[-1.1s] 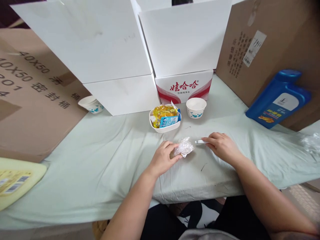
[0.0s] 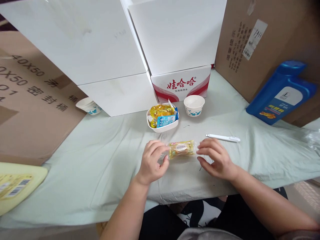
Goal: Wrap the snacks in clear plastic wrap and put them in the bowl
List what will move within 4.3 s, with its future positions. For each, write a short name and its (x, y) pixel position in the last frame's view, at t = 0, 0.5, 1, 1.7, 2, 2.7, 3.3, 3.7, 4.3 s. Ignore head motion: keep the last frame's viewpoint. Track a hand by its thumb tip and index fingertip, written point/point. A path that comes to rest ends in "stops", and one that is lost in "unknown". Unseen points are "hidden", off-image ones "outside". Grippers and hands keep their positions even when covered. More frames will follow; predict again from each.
yellow snack packet: (182, 149) (182, 148) (182, 149) (181, 151) (179, 152) (142, 133) (145, 115) (147, 111) (160, 107)
clear plastic wrap sheet: (181, 149) (181, 149) (181, 150) (179, 167) (177, 167) (158, 170) (158, 170) (157, 165) (166, 161)
left hand: (165, 156)/(169, 153) (171, 154)/(173, 149) (169, 154)/(173, 155) (172, 163)/(178, 145) (176, 157)/(180, 145) (152, 139)/(147, 133) (155, 140)/(148, 126) (158, 142)/(159, 138) (164, 146)/(165, 142)
right hand: (200, 158)/(196, 155) (195, 150)/(192, 148) (196, 152)/(194, 154) (190, 162)/(184, 148) (183, 160)/(176, 149) (148, 143)/(144, 130) (150, 130)/(148, 123) (148, 122)/(148, 120) (167, 103)/(164, 103)

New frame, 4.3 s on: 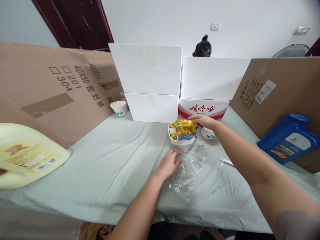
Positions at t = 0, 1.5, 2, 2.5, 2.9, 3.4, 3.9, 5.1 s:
clear plastic wrap sheet: (190, 172) (202, 186) (199, 187) (204, 183) (211, 182) (206, 179) (209, 179) (206, 186)
left hand: (180, 160)/(182, 156) (177, 155)/(178, 152) (186, 179)/(183, 156) outside/(196, 208) (189, 213)/(194, 218) (178, 166)/(178, 161) (181, 161)/(182, 159) (191, 190)/(193, 168)
right hand: (192, 122)/(188, 121) (215, 176)/(209, 175) (207, 180)/(206, 156) (235, 210)/(228, 207) (247, 201)/(243, 203) (230, 173)/(227, 170) (227, 175)/(225, 170) (230, 214)/(218, 191)

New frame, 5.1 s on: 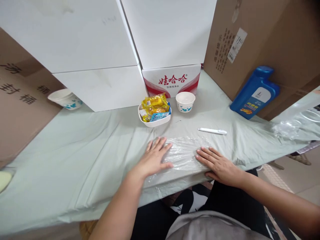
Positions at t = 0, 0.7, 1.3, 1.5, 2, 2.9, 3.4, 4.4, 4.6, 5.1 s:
clear plastic wrap sheet: (182, 158) (184, 151) (183, 149) (190, 149) (199, 165) (184, 156) (185, 157) (182, 151) (186, 149) (182, 117)
left hand: (172, 164)/(171, 145) (158, 159)/(158, 161) (154, 145)/(154, 143) (172, 151)/(174, 147) (197, 183)/(202, 165) (180, 162)/(182, 164) (178, 156)/(182, 151) (180, 157)/(185, 156) (180, 161)/(183, 158) (170, 147)/(173, 147)
right hand: (206, 171)/(195, 158) (215, 149)/(210, 149) (208, 144)/(210, 139) (213, 147)/(215, 149) (213, 161)/(209, 165) (176, 142)/(173, 138) (195, 172)/(190, 166) (182, 146)/(183, 146) (189, 138)/(188, 136) (190, 121)/(184, 121)

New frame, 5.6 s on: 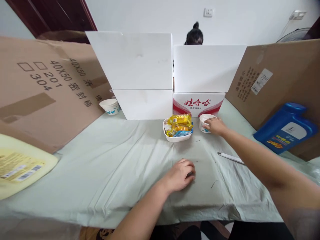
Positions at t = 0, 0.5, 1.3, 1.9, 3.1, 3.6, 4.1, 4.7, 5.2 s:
yellow snack packet: (180, 119) (180, 119) (230, 121) (233, 104) hidden hidden hidden hidden (233, 98)
white paper cup with blue print: (206, 123) (232, 93) stops
white bowl of snacks: (178, 130) (178, 130) (224, 130) (230, 110) hidden hidden hidden hidden (230, 106)
white paper cup with blue print: (111, 109) (111, 109) (111, 109) (111, 109) (111, 109) (99, 116) (83, 126) (75, 153) (139, 163)
white paper cup with blue print: (109, 104) (109, 104) (109, 104) (109, 104) (109, 104) (96, 112) (80, 121) (70, 150) (130, 162)
clear plastic bowl: hidden hidden hidden hidden hidden hidden (106, 111) (106, 128) (105, 134)
clear bag of red and brown snacks: hidden hidden hidden hidden (111, 91) (106, 97) (101, 103) (99, 120) (102, 126)
left hand: (194, 178)/(196, 176) (195, 178)/(196, 176) (193, 179)/(198, 174) (195, 179)/(198, 175) (126, 102)/(124, 99) unknown
right hand: (204, 126)/(205, 123) (201, 133)/(199, 129) (232, 138)/(236, 139) (230, 119)/(233, 115) unknown

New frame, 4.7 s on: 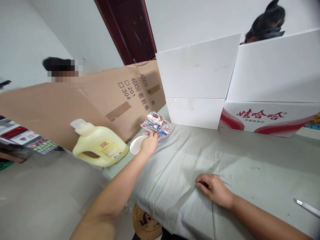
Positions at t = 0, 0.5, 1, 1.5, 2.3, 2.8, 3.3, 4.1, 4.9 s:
white paper cup with blue print: (140, 148) (188, 179) (222, 173) (215, 179) (252, 147) stops
white paper cup with blue print: (138, 145) (180, 173) (204, 167) (194, 171) (136, 154) (130, 157) stops
clear plastic bowl: (159, 131) (161, 140) (161, 140) (161, 140) (161, 140) (164, 140) (197, 171) (178, 163) (184, 140)
clear bag of red and brown snacks: (156, 124) (160, 133) (160, 133) (160, 133) (160, 133) (163, 134) (201, 166) (175, 158) (168, 163)
left hand: (157, 139)/(157, 137) (176, 183)/(174, 168) (171, 184)/(175, 185) (188, 187)/(191, 191) (148, 166)/(143, 159) (167, 147)/(169, 147) (181, 174)/(176, 167) (163, 156)/(169, 151) (160, 160)/(161, 154)
right hand: (199, 183)/(197, 186) (196, 182)/(196, 182) (231, 183)/(233, 184) (224, 188)/(226, 186) (250, 161)/(251, 161) (232, 186)/(234, 189) (214, 160)/(217, 167) (187, 147)/(184, 144) (190, 150)/(187, 148)

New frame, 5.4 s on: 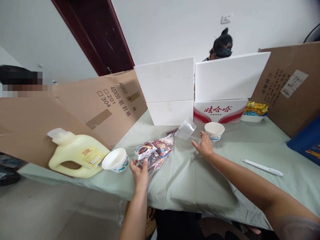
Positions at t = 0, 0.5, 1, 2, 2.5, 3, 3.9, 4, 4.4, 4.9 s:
white pen-shaped cutter: (262, 167) (262, 167) (262, 167) (262, 167) (262, 167) (234, 155) (265, 165) stops
clear plastic bowl: (186, 129) (186, 127) (208, 128) stops
dark brown snack packet: (173, 132) (173, 132) (173, 132) (183, 141) (216, 161) (219, 162) (225, 168) (225, 167) (223, 169) (225, 159)
clear plastic wrap sheet: hidden hidden (178, 131) (204, 147) (221, 157) (223, 158) (232, 165) (232, 164) (229, 166) (237, 155)
left hand: (146, 159)/(133, 158) (167, 165)/(161, 160) (169, 164)/(168, 161) (195, 143)/(195, 139) (206, 155)/(207, 145) (216, 171)/(216, 153) (226, 173)/(224, 164) (226, 171)/(225, 162) (226, 176)/(224, 163) (211, 153)/(210, 153)
right hand: (193, 140)/(200, 131) (182, 134)/(176, 129) (216, 137)/(214, 135) (219, 172)/(217, 172) (235, 182)/(229, 179) (239, 160)/(232, 157) (231, 164)/(229, 165) (232, 163)/(230, 164) (228, 166)/(226, 165) (248, 154)/(249, 156)

